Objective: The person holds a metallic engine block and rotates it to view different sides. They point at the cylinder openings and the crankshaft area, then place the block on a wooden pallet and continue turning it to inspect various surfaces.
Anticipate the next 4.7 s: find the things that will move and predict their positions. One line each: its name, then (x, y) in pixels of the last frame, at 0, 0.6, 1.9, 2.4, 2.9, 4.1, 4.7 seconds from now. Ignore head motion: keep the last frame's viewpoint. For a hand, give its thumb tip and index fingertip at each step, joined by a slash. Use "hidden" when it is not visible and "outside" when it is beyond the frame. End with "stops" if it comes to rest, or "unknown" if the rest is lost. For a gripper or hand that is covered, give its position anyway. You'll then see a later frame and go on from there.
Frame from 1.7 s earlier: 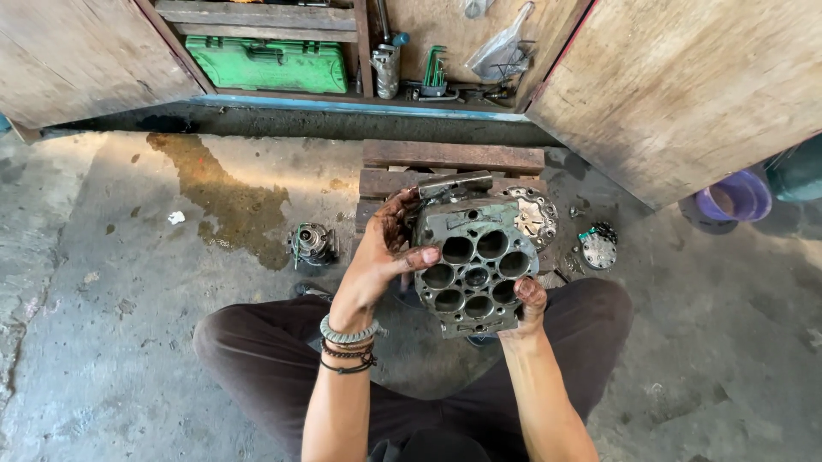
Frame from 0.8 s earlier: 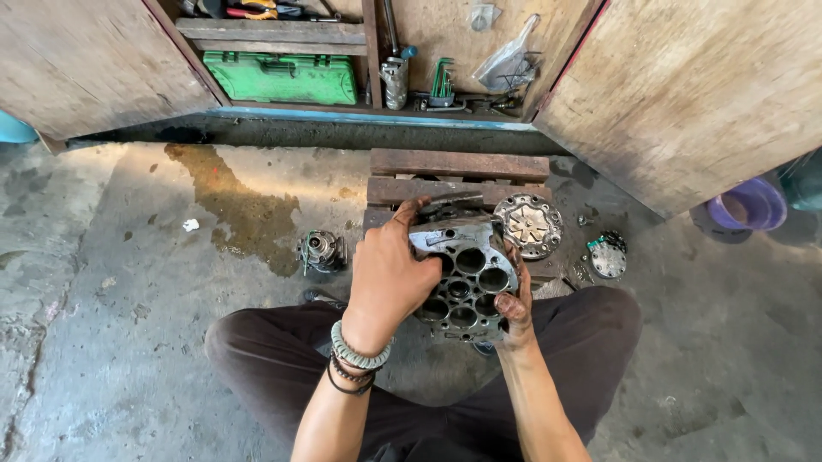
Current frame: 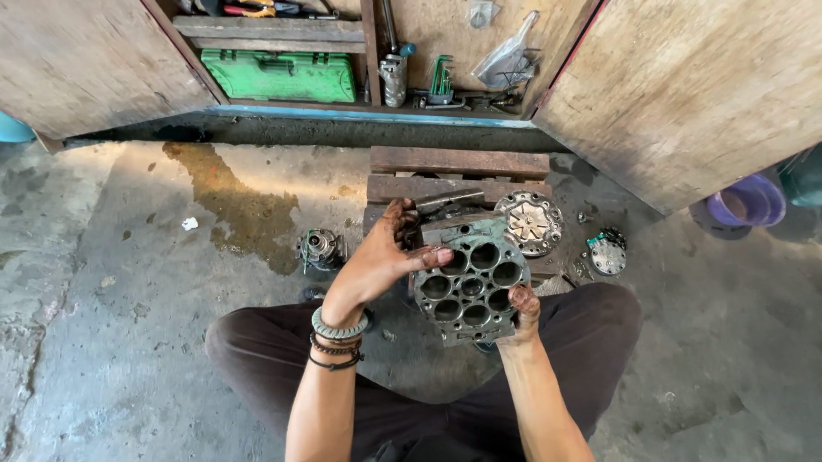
metal cylinder block: (469, 272) (468, 270) (468, 274) (455, 283) (457, 286) (460, 293) (450, 281)
left hand: (458, 257)/(415, 206) (455, 250)/(426, 205) (444, 284)/(408, 243) (436, 289)/(398, 250) (434, 290)/(411, 248) (449, 291)/(415, 247) (432, 291)/(400, 244)
right hand: (506, 296)/(514, 248) (509, 289)/(513, 249) (506, 299)/(505, 261) (477, 265)/(497, 179) (449, 257)/(453, 229) (462, 269)/(450, 216) (478, 259)/(462, 204)

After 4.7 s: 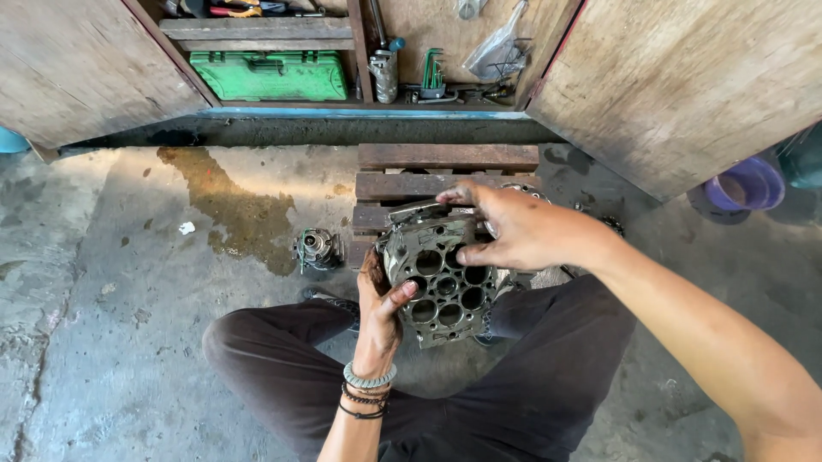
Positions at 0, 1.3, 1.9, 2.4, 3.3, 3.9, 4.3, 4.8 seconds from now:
metal cylinder block: (438, 273) (433, 277) (431, 271) (426, 275) (415, 283) (414, 287) (414, 280) (406, 280)
left hand: (420, 285)/(388, 239) (407, 285)/(366, 240) (410, 280)/(360, 235) (414, 281)/(358, 233) (394, 303)/(358, 251) (396, 302)/(369, 245) (381, 291)/(364, 250) (381, 291)/(364, 254)
right hand: (463, 250)/(446, 196) (468, 270)/(446, 195) (458, 260)/(441, 191) (469, 257)/(443, 194) (456, 326)/(422, 268) (443, 329)/(428, 266) (419, 338)/(396, 265) (406, 344)/(380, 286)

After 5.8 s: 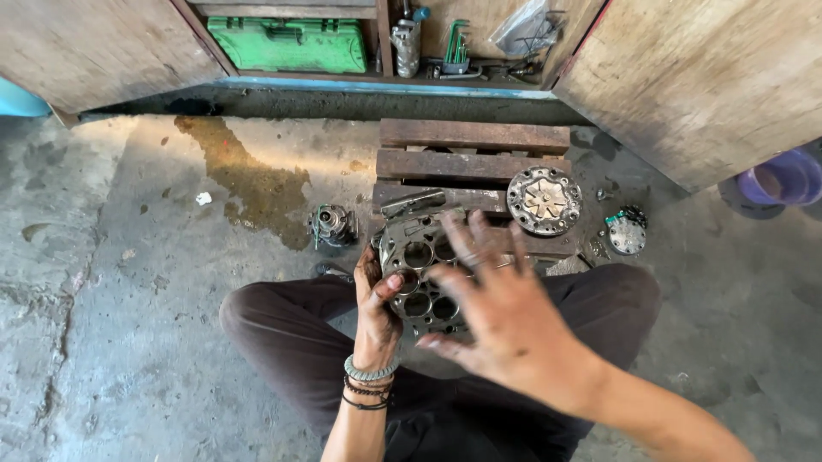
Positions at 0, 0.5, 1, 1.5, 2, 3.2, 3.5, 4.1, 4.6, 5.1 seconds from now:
metal cylinder block: (426, 267) (438, 268) (446, 270) (437, 264) (435, 274) (432, 280) (434, 280) (431, 271) (422, 268) (427, 273)
left hand: (394, 285)/(379, 243) (403, 274)/(374, 235) (422, 291)/(386, 236) (407, 279)/(376, 232) (399, 284)/(375, 238) (403, 301)/(387, 240) (401, 299)/(381, 250) (397, 283)/(371, 234) (388, 281)/(359, 236) (387, 280)/(363, 237)
right hand: (426, 342)/(435, 263) (458, 296)/(460, 200) (468, 300)/(457, 203) (459, 285)/(452, 196) (493, 264)/(469, 229) (458, 321)/(464, 252) (446, 329)/(456, 256) (468, 303)/(471, 213) (477, 266)/(465, 197) (489, 272)/(488, 271)

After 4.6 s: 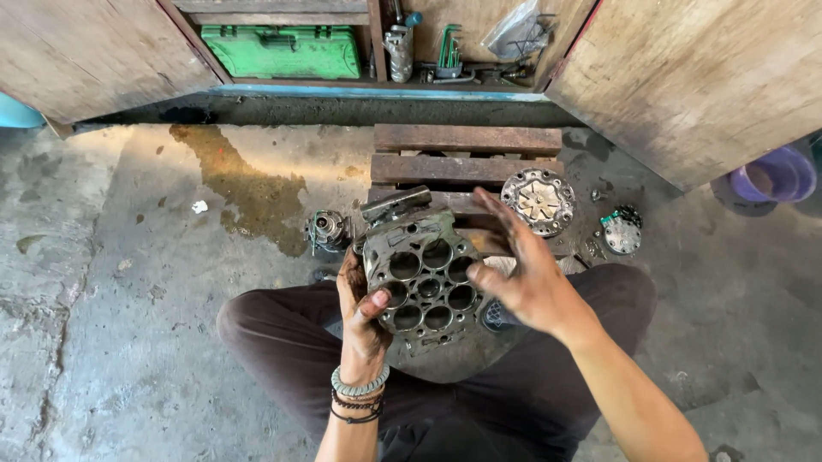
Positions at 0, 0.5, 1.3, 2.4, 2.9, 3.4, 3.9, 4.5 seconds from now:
left hand: (388, 289)/(359, 243) (387, 287)/(363, 244) (383, 283)/(365, 242) (378, 297)/(363, 244) (379, 305)/(365, 249) stops
right hand: (475, 275)/(463, 205) (488, 279)/(488, 278) (491, 302)/(476, 214) (450, 332)/(465, 266) (441, 341)/(469, 279) stops

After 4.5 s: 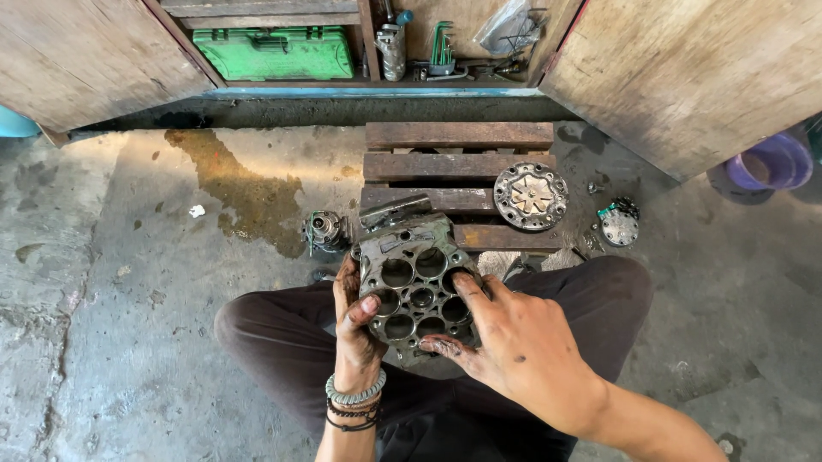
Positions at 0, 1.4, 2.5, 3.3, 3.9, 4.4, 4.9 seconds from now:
metal cylinder block: (416, 282) (430, 220) (429, 220) (432, 218) stops
left hand: (370, 307)/(359, 254) (397, 216)/(385, 191) (396, 216)/(385, 194) (399, 212)/(388, 189) (403, 219)/(392, 191) (407, 217)/(390, 194) (409, 207)/(393, 188)
right hand: (431, 345)/(462, 277) (457, 279)/(456, 243) (457, 279)/(459, 244) (461, 279)/(459, 232) (423, 303)/(448, 247) (429, 287)/(441, 256) (439, 284)/(442, 251)

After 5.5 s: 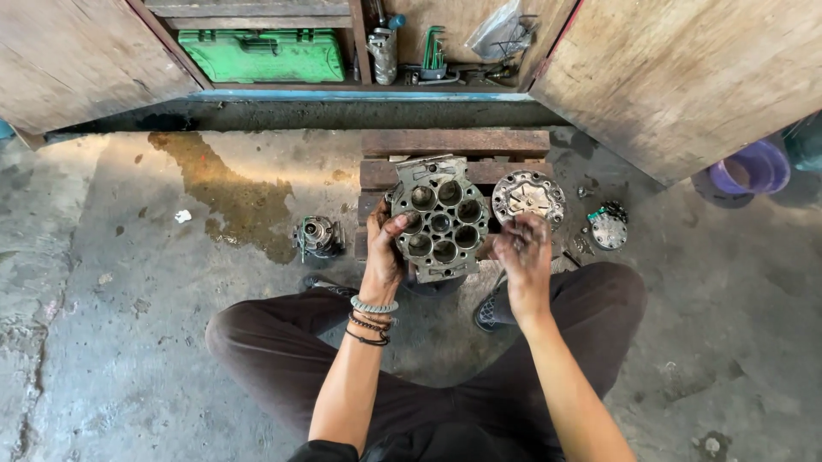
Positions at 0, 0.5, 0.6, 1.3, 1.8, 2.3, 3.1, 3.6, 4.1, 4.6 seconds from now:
metal cylinder block: (438, 219) (441, 219) (443, 220) (446, 222) (448, 215) (441, 221) (437, 223) (430, 224) (412, 224) (412, 219)
left hand: (407, 211)/(392, 190) (406, 211)/(391, 195) (407, 211)/(392, 195) (410, 218)/(397, 185) (430, 228)/(391, 185) (443, 253)/(395, 184) (434, 259)/(391, 194) (442, 254)/(378, 201) (422, 250)/(366, 203) (414, 249)/(366, 196)
right hand: (492, 237)/(506, 217) (470, 237)/(474, 203) (471, 239)/(477, 206) (473, 235)/(482, 206) (467, 218)/(490, 184) (460, 232)/(481, 187) (484, 225)/(486, 192) (468, 235)/(483, 195) (408, 252)/(457, 201) (394, 249)/(452, 204)

